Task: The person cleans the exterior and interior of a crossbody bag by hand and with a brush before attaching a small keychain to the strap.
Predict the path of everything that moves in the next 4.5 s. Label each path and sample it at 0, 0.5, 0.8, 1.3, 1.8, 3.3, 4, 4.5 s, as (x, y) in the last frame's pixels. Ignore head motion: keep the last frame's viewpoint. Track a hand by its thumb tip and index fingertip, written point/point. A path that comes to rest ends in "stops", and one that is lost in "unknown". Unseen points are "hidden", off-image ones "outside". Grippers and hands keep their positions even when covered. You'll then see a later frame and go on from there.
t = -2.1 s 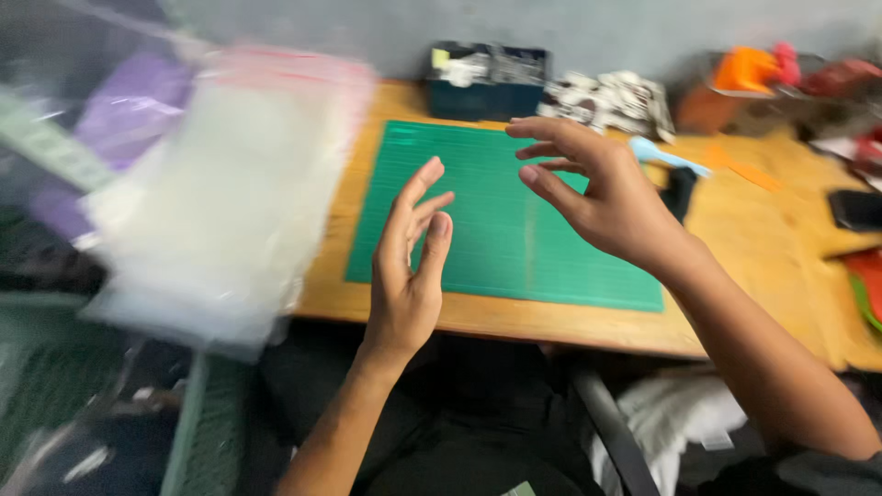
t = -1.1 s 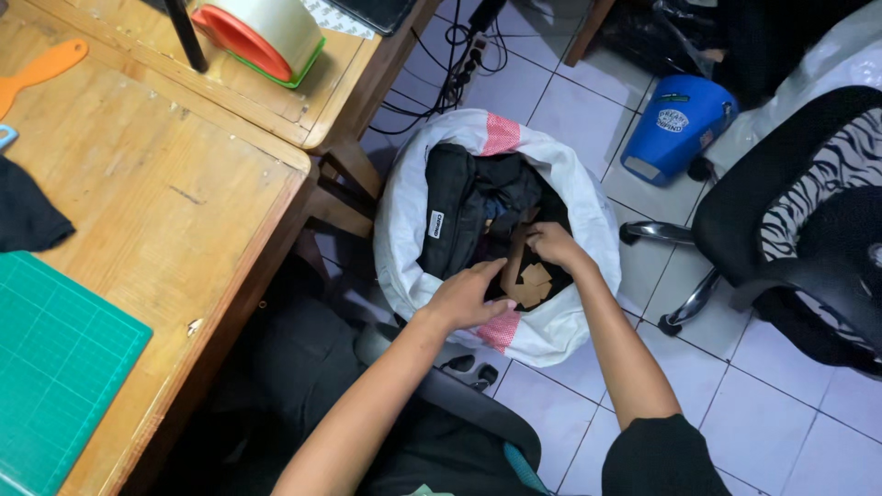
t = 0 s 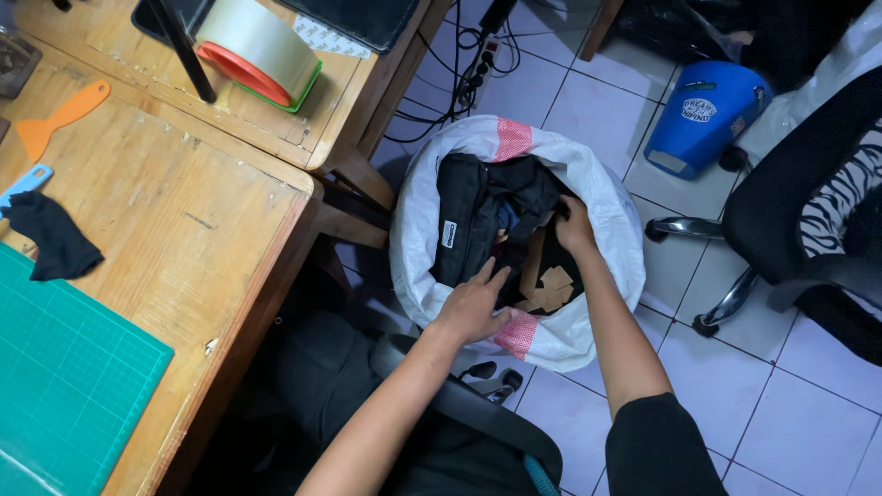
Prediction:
navy crossbody bag with red zipper and tan strap: (513, 231) (514, 229) (519, 225) (603, 208) (475, 276) outside outside outside
left hand: (515, 319)/(514, 272) (514, 316)/(521, 258) (508, 291)/(498, 230) (532, 285)/(514, 237) (409, 229)/(421, 260) outside/(37, 469) outside outside
right hand: (554, 210)/(554, 187) (535, 213)/(529, 194) (554, 211)/(557, 221) (732, 187)/(725, 197) (621, 126)/(600, 108) outside outside outside

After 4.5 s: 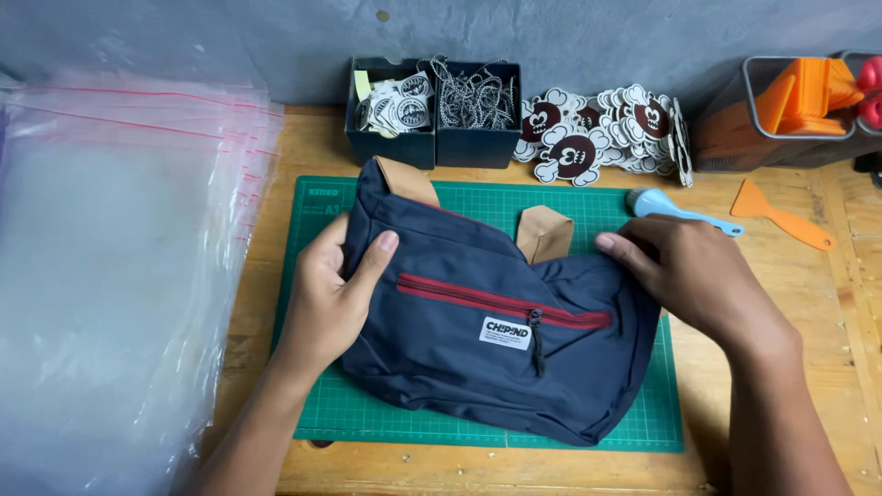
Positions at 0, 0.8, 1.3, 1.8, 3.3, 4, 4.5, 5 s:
navy crossbody bag with red zipper and tan strap: (496, 320) (489, 341) (477, 327) (489, 328) stops
left hand: (391, 242)/(404, 235) (388, 259)/(394, 239) (392, 252)/(390, 231) (471, 316)/(469, 285) (498, 347)/(513, 291) (501, 334)/(508, 297) (502, 335)/(508, 292) (497, 334)/(492, 273)
right hand: (603, 250)/(642, 280) (550, 291)/(557, 270) (569, 259)/(608, 261) (510, 299)/(536, 295) (545, 266)/(555, 256) (532, 268)/(533, 282) (525, 266)/(516, 254) (520, 262)/(534, 249)

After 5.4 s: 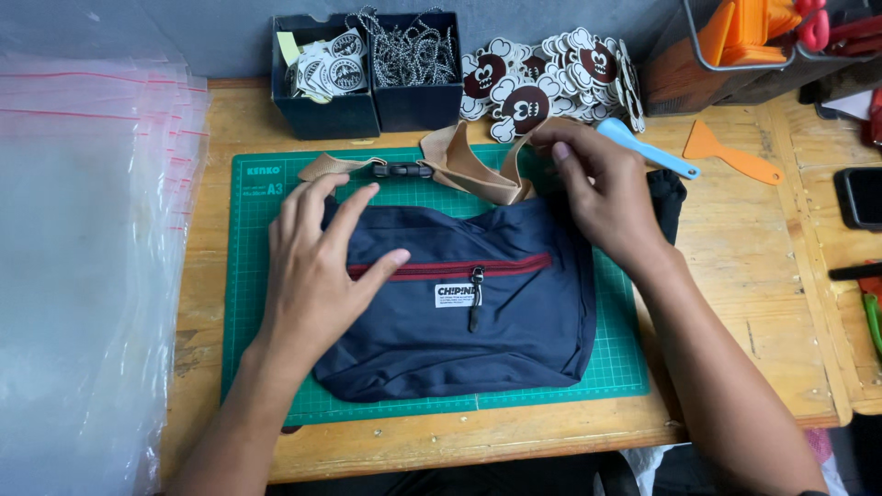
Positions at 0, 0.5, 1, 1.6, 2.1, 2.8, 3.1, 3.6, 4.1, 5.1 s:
navy crossbody bag with red zipper and tan strap: (455, 293) (451, 295) (445, 295) (445, 297) (442, 297) (422, 266) (416, 273) (417, 274) (419, 272) (421, 280)
light blue cleaning brush: (642, 147) (634, 144) (653, 107) (536, 224) (583, 226) (605, 264) (582, 282) (625, 212) (604, 203) (554, 320)
left hand: (404, 260)/(376, 198) (373, 240)/(370, 223) (456, 301)/(462, 242) (475, 312)/(460, 244) (472, 313)/(461, 242) (458, 326)/(447, 243) (463, 399)/(443, 242) (465, 415)/(444, 244) (467, 413)/(446, 244) (463, 407)/(441, 246)
right hand: (561, 154)/(536, 146) (665, 161)/(668, 156) (674, 127)/(674, 120) (545, 233)/(542, 232) (597, 231)/(590, 233) (618, 264)/(606, 268) (596, 285)/(582, 285) (644, 215)/(635, 214) (623, 212)/(615, 212) (561, 324)/(550, 331)

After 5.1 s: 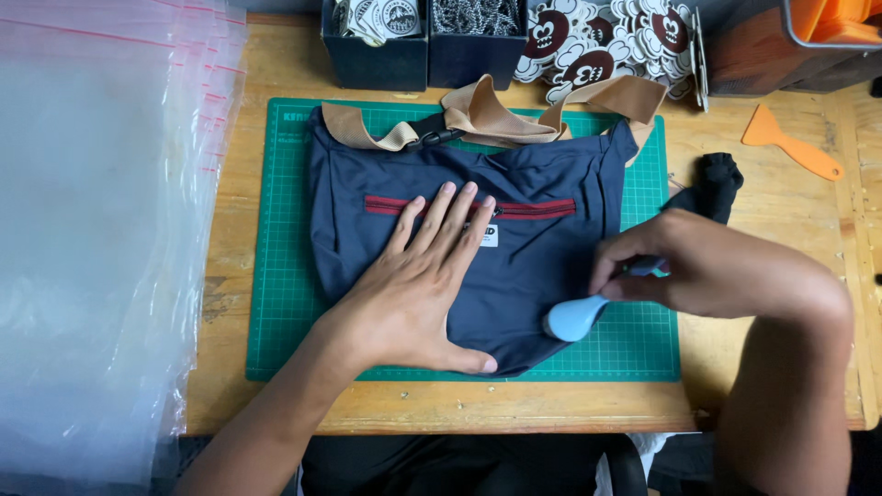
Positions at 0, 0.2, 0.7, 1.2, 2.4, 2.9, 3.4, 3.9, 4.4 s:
light blue cleaning brush: (601, 299) (534, 324) (501, 329) (488, 322) (396, 180) (458, 303) (549, 224) (543, 219) (540, 219)
left hand: (495, 377)/(494, 211) (490, 374)/(499, 212) (457, 366)/(505, 222) (373, 227)/(327, 195) (327, 217)/(311, 211) (353, 214)/(319, 203) (476, 369)/(476, 321) (509, 382)/(482, 387) (444, 358)/(454, 378)
right hand: (608, 303)/(594, 310) (535, 329)/(531, 332) (503, 322)/(501, 332) (496, 318)/(488, 327) (405, 194)/(405, 190) (471, 303)/(464, 312) (546, 250)/(545, 224) (532, 250)/(544, 218) (528, 248)/(546, 221)

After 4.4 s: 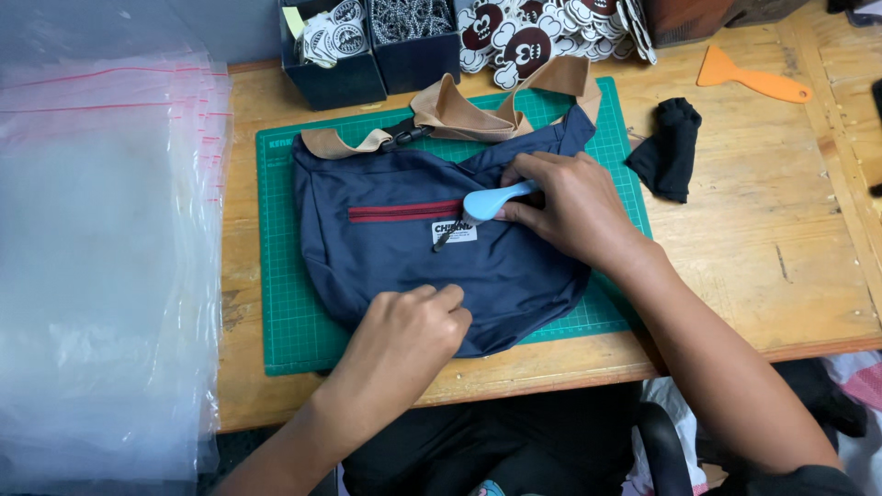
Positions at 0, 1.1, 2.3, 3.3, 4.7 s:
navy crossbody bag with red zipper and tan strap: (441, 244) (458, 178) (414, 195) (442, 212) (476, 193)
light blue cleaning brush: (504, 196) (611, 208) (561, 196) (579, 116) (625, 158)
left hand: (433, 336)/(441, 351) (438, 204)/(443, 203) (484, 196)/(480, 200) (517, 249)/(505, 244) (432, 271)/(410, 266)
right hand: (499, 224)/(510, 196) (523, 193)/(533, 214) (533, 229)/(539, 249) (553, 140)/(589, 181) (620, 152)/(611, 162)

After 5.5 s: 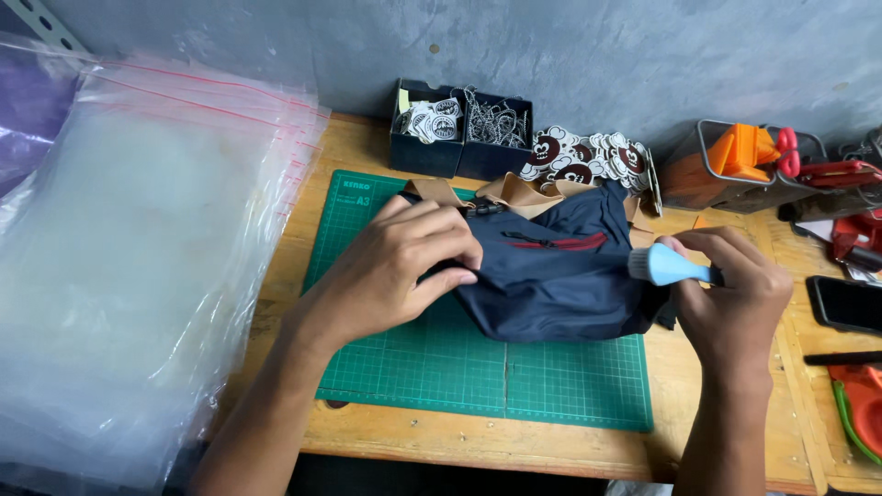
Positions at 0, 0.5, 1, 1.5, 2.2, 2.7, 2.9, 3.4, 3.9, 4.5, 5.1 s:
navy crossbody bag with red zipper and tan strap: (544, 266) (525, 264) (546, 294) (546, 299) (540, 284) (533, 289) (530, 293) (529, 290) (532, 289) (533, 306) (514, 326)
light blue cleaning brush: (678, 269) (523, 339) (517, 413) (512, 432) (470, 368) (479, 358) (455, 272) (565, 258) (655, 223) (580, 246) (559, 259)
left hand: (478, 284)/(468, 278) (453, 302)/(422, 327) (459, 316)/(426, 334) (435, 279)/(420, 300) (446, 251)/(431, 256) (445, 245)/(444, 256) (440, 241)/(438, 254) (447, 260)/(414, 235) (434, 254)/(403, 278) (453, 271)/(446, 263) (471, 304)/(513, 270)
right hand: (674, 248)/(673, 256) (503, 322)/(523, 312) (496, 363)/(515, 357) (483, 371)/(499, 367) (497, 389)/(462, 371) (484, 360)/(469, 363) (468, 280)/(459, 275) (578, 269)/(571, 261) (625, 251)/(636, 227) (583, 264)/(574, 246) (563, 271)/(555, 260)

